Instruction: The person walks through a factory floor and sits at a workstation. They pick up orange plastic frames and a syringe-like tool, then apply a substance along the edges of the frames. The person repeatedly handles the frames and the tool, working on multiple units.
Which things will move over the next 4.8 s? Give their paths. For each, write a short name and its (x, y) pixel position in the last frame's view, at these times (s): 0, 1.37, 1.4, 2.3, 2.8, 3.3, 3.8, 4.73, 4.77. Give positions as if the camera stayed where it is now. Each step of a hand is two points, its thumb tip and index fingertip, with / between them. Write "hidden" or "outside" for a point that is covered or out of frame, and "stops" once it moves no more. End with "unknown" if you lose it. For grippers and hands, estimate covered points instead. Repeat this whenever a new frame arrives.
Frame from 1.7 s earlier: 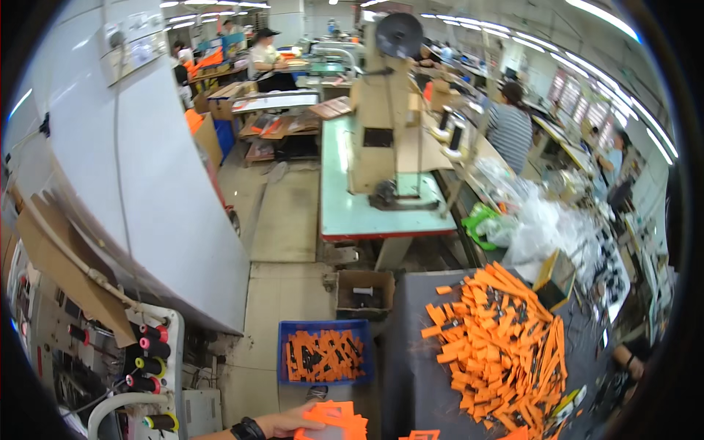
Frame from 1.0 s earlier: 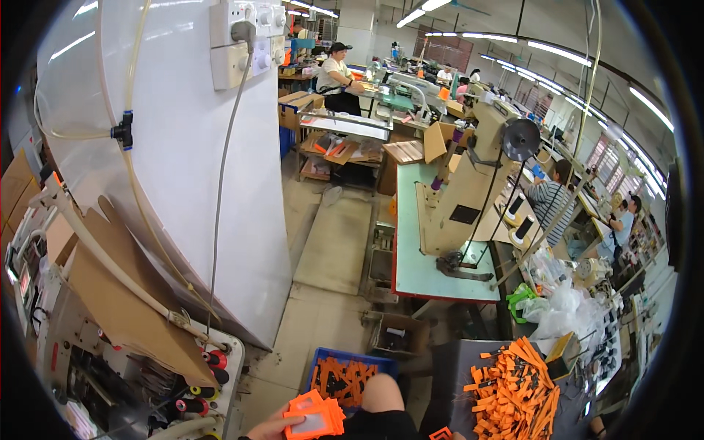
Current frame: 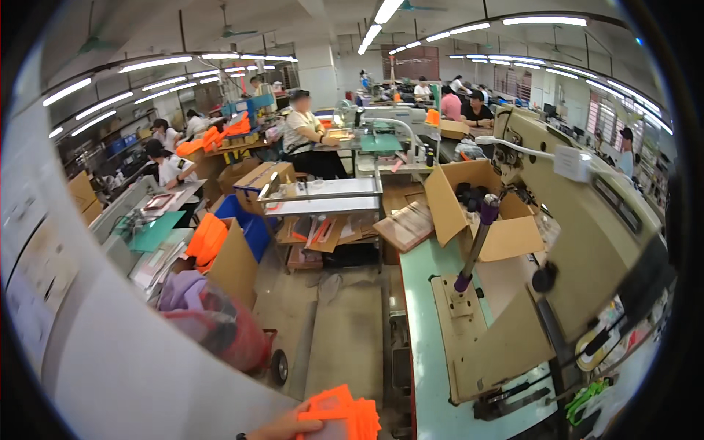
small stack of orange window frames: (338, 418) (318, 225) (315, 226) (324, 183) (343, 184) (340, 194) (334, 185) stops
left hand: (317, 426)/(333, 403) (312, 228)/(317, 230) (308, 227)/(313, 229) (294, 242)/(291, 250) (272, 252)/(266, 267) (262, 239)/(256, 252) (264, 242)/(262, 255) (259, 261)/(261, 273) (258, 264)/(260, 276)
right hand: (414, 420)/(417, 413) (346, 225)/(341, 236) (343, 224)/(336, 238) (330, 183)/(328, 187) (345, 183)/(346, 186) (340, 195)/(347, 200) (337, 193)/(338, 195) (347, 279)/(349, 283) (346, 281)/(348, 285)

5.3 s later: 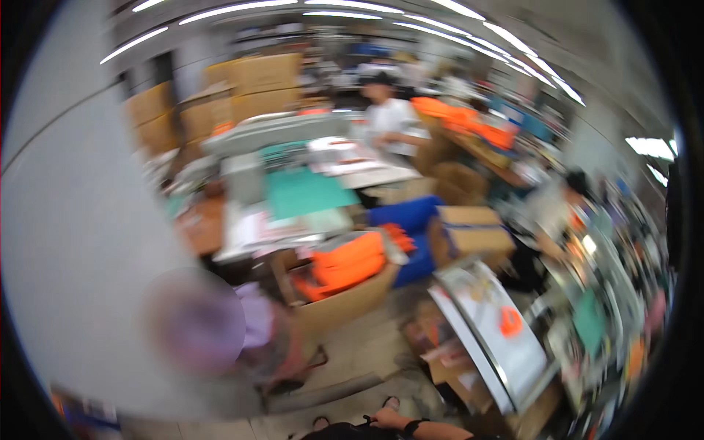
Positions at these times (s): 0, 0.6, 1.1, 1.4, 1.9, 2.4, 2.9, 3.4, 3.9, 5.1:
left hand: (256, 432)/(259, 435) outside outside outside outside unknown
right hand: (372, 425)/(373, 422) (335, 409)/(337, 406) outside/(289, 436) outside outside (175, 431)/(181, 430) (144, 435)/(148, 434) unknown

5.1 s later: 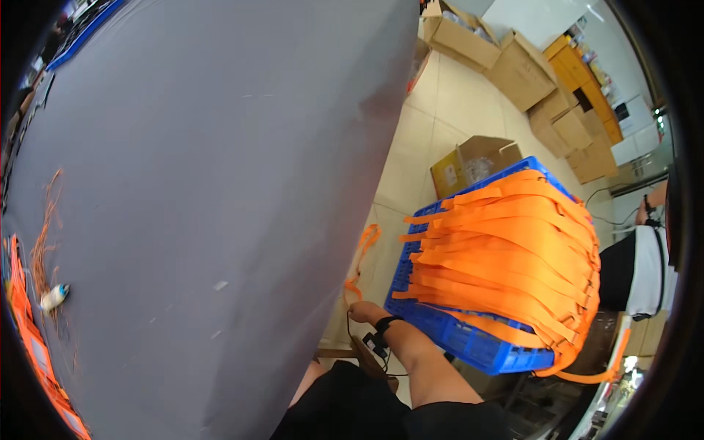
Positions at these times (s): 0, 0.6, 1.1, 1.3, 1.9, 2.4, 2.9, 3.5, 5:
orange webbing strap: (361, 262) (348, 264) (428, 216) (524, 196) (617, 275) hidden hidden hidden hidden
left hand: outside outside/(115, 431) (191, 426)/(152, 391) (194, 424)/(154, 386) outside unknown
right hand: (352, 316)/(353, 310) (339, 296)/(341, 283) (404, 245)/(403, 224) (572, 263)/(563, 197) (641, 291)/(643, 283) (591, 295)/(587, 302) (583, 269)/(588, 271) unknown

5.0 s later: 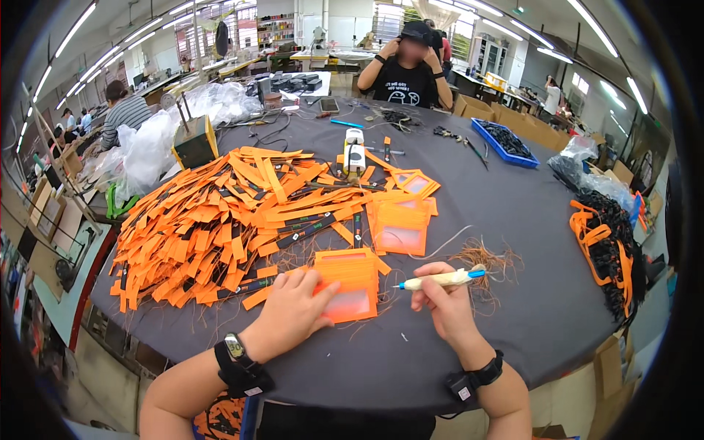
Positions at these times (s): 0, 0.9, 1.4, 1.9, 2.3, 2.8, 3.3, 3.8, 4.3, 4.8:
cream and blue corded pen tool: (440, 280) (436, 285) (441, 291) (410, 310) (386, 298) (379, 289) (437, 312) (468, 273) (435, 309) (427, 303)
single orange window frame: hidden (342, 299) (342, 299) (342, 299) (342, 299) (342, 299) (374, 305) (410, 273) (360, 331) (364, 359)
left hand: (326, 324)/(337, 285) outside (270, 424)/(265, 425) (268, 422)/(264, 424) (242, 413)/(242, 413) (289, 345)/(309, 343) (352, 309)/(362, 313) (289, 250)/(294, 245) (353, 314)/(363, 315) (371, 342)/(373, 346)
right hand: (427, 277)/(420, 271) (436, 267)/(417, 272) (450, 282)/(430, 280) (385, 322)/(395, 297) (377, 301)/(377, 282) (377, 292)/(369, 272) (412, 318)/(420, 295) (442, 275)/(458, 254) (420, 306)/(418, 284) (409, 309)/(400, 311)

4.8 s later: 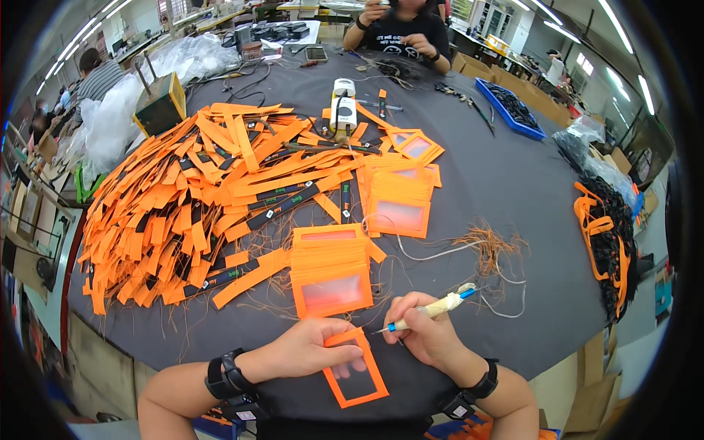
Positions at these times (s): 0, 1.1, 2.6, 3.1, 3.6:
cream and blue corded pen tool: (431, 309) (425, 312) (448, 302) (384, 119) (369, 99)
single orange window frame: (354, 368) (352, 370) (353, 371) (357, 369) (357, 354)
right hand: (409, 314)/(398, 314) (395, 322)/(389, 318) (426, 300)/(414, 298) (366, 113)/(372, 110) (354, 103)/(356, 97)

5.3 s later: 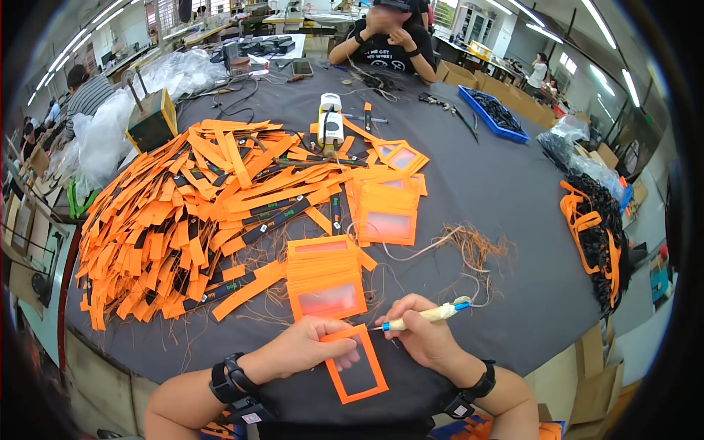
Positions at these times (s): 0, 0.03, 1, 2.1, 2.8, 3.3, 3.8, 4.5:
cream and blue corded pen tool: (426, 316) (427, 315) (424, 315) (426, 315) (424, 315) (425, 314) (424, 315) (436, 306)
right hand: (407, 314)/(397, 312) (406, 313)/(397, 312) (404, 316)/(395, 315) (407, 313)/(399, 313) (404, 314)/(397, 314) (406, 313)/(398, 314) (404, 313)/(397, 315) (430, 300)/(405, 299)

